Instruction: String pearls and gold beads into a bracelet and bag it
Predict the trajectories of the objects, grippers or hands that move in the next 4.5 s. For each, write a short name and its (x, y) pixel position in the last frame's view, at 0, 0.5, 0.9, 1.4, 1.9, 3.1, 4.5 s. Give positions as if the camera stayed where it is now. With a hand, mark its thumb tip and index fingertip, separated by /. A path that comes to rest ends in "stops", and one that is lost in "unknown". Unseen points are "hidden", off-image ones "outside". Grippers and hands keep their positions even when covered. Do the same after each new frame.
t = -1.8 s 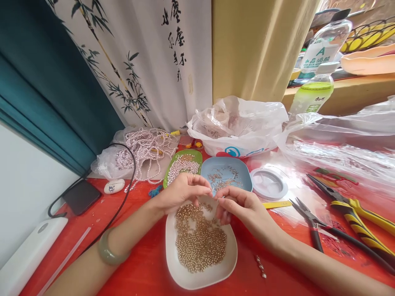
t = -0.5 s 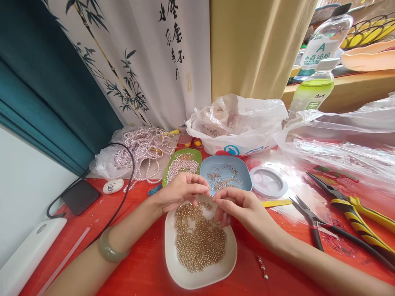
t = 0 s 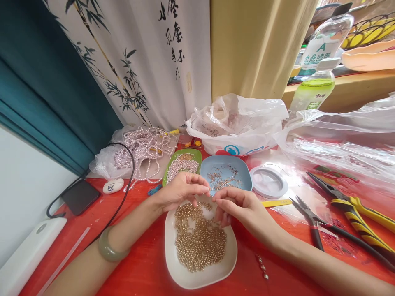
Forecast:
pearl and gold bead strand: (262, 265) (259, 263) (251, 255) (253, 255) (258, 259) (263, 264) (252, 252)
left hand: (209, 191)/(209, 191) (205, 184)/(209, 179) (183, 171)/(187, 171) (189, 176)/(190, 176) (208, 186)/(208, 183) (211, 192)/(211, 188) (212, 189)/(213, 190)
right hand: (215, 200)/(215, 205) (214, 198)/(214, 204) (215, 193)/(214, 198) (215, 193)/(214, 198) (214, 196)/(214, 203) (215, 196)/(213, 200) (217, 194)/(212, 192)

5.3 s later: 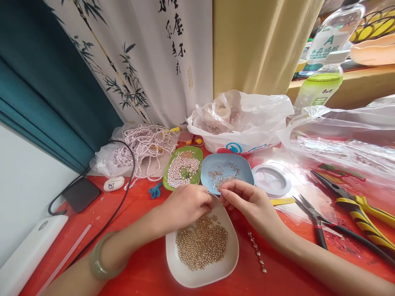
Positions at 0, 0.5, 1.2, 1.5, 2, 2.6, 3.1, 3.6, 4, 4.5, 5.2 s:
pearl and gold bead strand: (256, 248) (256, 249) (264, 257) (265, 258) (262, 256) (253, 249) (254, 249) (258, 253) (257, 213) (263, 216) (270, 269)
left hand: (208, 206)/(213, 213) (208, 203)/(209, 207) (214, 188)/(214, 186) (214, 190)/(214, 187) (215, 192)/(215, 187) (186, 171)/(189, 171) (198, 174)/(198, 173) (213, 185)/(213, 183) (216, 174)/(220, 174) (234, 166)/(237, 168) (217, 189)/(216, 186)
right hand: (222, 190)/(221, 198) (222, 190)/(221, 198) (224, 201)/(225, 209) (224, 202)/(224, 209) (218, 197)/(221, 208) (223, 192)/(217, 192) (220, 192)/(219, 198) (224, 189)/(227, 198) (253, 162)/(253, 168) (251, 162)/(250, 169) (224, 203)/(227, 208)

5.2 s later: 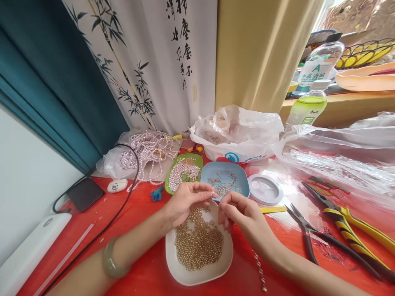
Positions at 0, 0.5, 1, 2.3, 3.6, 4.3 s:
pearl and gold bead strand: (259, 266) (260, 267) (258, 267) (260, 271) (247, 259) (248, 259)
left hand: (215, 194)/(214, 191) (215, 195)/(213, 191) (215, 196)/(213, 194) (218, 203)/(217, 198) (210, 217)/(220, 223) (209, 213)/(214, 221)
right hand: (221, 207)/(223, 212) (220, 205)/(224, 212) (220, 208)/(223, 214) (216, 202)/(218, 215) (219, 197)/(219, 206) (219, 198)/(219, 207)

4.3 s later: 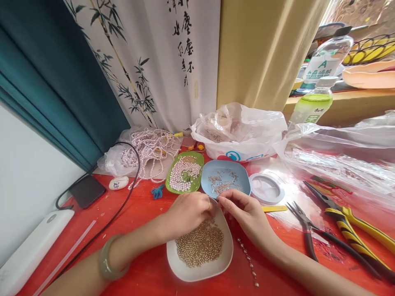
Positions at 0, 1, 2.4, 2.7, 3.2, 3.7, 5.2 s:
pearl and gold bead strand: (248, 257) (256, 264) (257, 267) (253, 264) (242, 253) (243, 254) (248, 262)
left hand: (209, 212)/(215, 220) (215, 195)/(214, 196) (216, 198)/(215, 196) (217, 199)/(214, 193) (186, 178)/(188, 180) (192, 177)/(192, 178) (213, 200)/(210, 190)
right hand: (220, 197)/(219, 206) (219, 209)/(221, 219) (221, 210)/(222, 219) (217, 205)/(221, 218) (217, 201)/(216, 209) (215, 200)/(212, 203) (215, 205)/(218, 215)

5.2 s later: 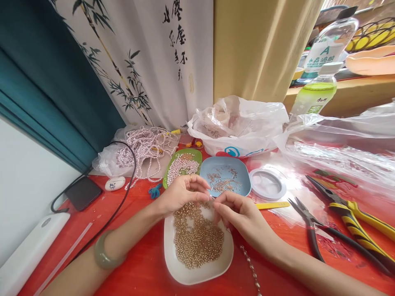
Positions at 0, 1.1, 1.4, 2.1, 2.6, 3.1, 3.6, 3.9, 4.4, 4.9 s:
pearl and gold bead strand: (250, 264) (243, 258) (243, 258) (250, 267) (249, 267) (249, 267) (249, 266) (248, 266) (247, 264) (246, 263)
left hand: (211, 198)/(209, 188) (213, 224)/(217, 228) (210, 221)/(214, 223) (208, 190)/(206, 192) (209, 193)/(207, 193) (209, 193)/(206, 192) (209, 193)/(206, 193) (209, 195)/(207, 194) (184, 173)/(185, 173) (190, 177)/(191, 178)
right hand: (213, 204)/(217, 214) (218, 194)/(218, 202) (218, 194)/(218, 204) (215, 208)/(217, 218) (214, 208)/(218, 218) (216, 208)/(218, 218) (214, 208)/(217, 218) (213, 206)/(217, 217) (213, 203)/(215, 214) (212, 202)/(215, 214)

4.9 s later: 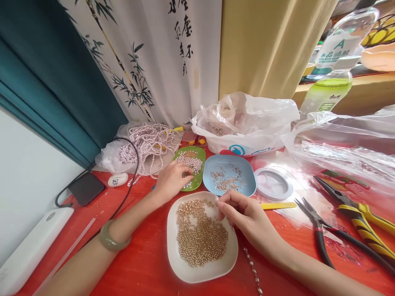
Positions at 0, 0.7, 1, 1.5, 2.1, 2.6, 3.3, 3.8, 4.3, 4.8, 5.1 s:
left hand: (193, 175)/(194, 176) (213, 189)/(212, 188) (213, 191)/(212, 189) (215, 196)/(215, 190) (215, 216)/(218, 222) (220, 227)/(222, 232) (215, 193)/(213, 190) (214, 192)/(213, 189) (215, 194)/(214, 192) (204, 191)/(205, 191) (199, 199)/(204, 204)
right hand: (217, 201)/(219, 213) (223, 210)/(224, 215) (224, 210)/(224, 216) (222, 207)/(223, 215) (223, 197)/(225, 210) (223, 196)/(226, 208) (223, 209)/(225, 220) (224, 211)/(226, 219) (224, 212)/(225, 220) (219, 202)/(221, 214) (219, 201)/(221, 214)

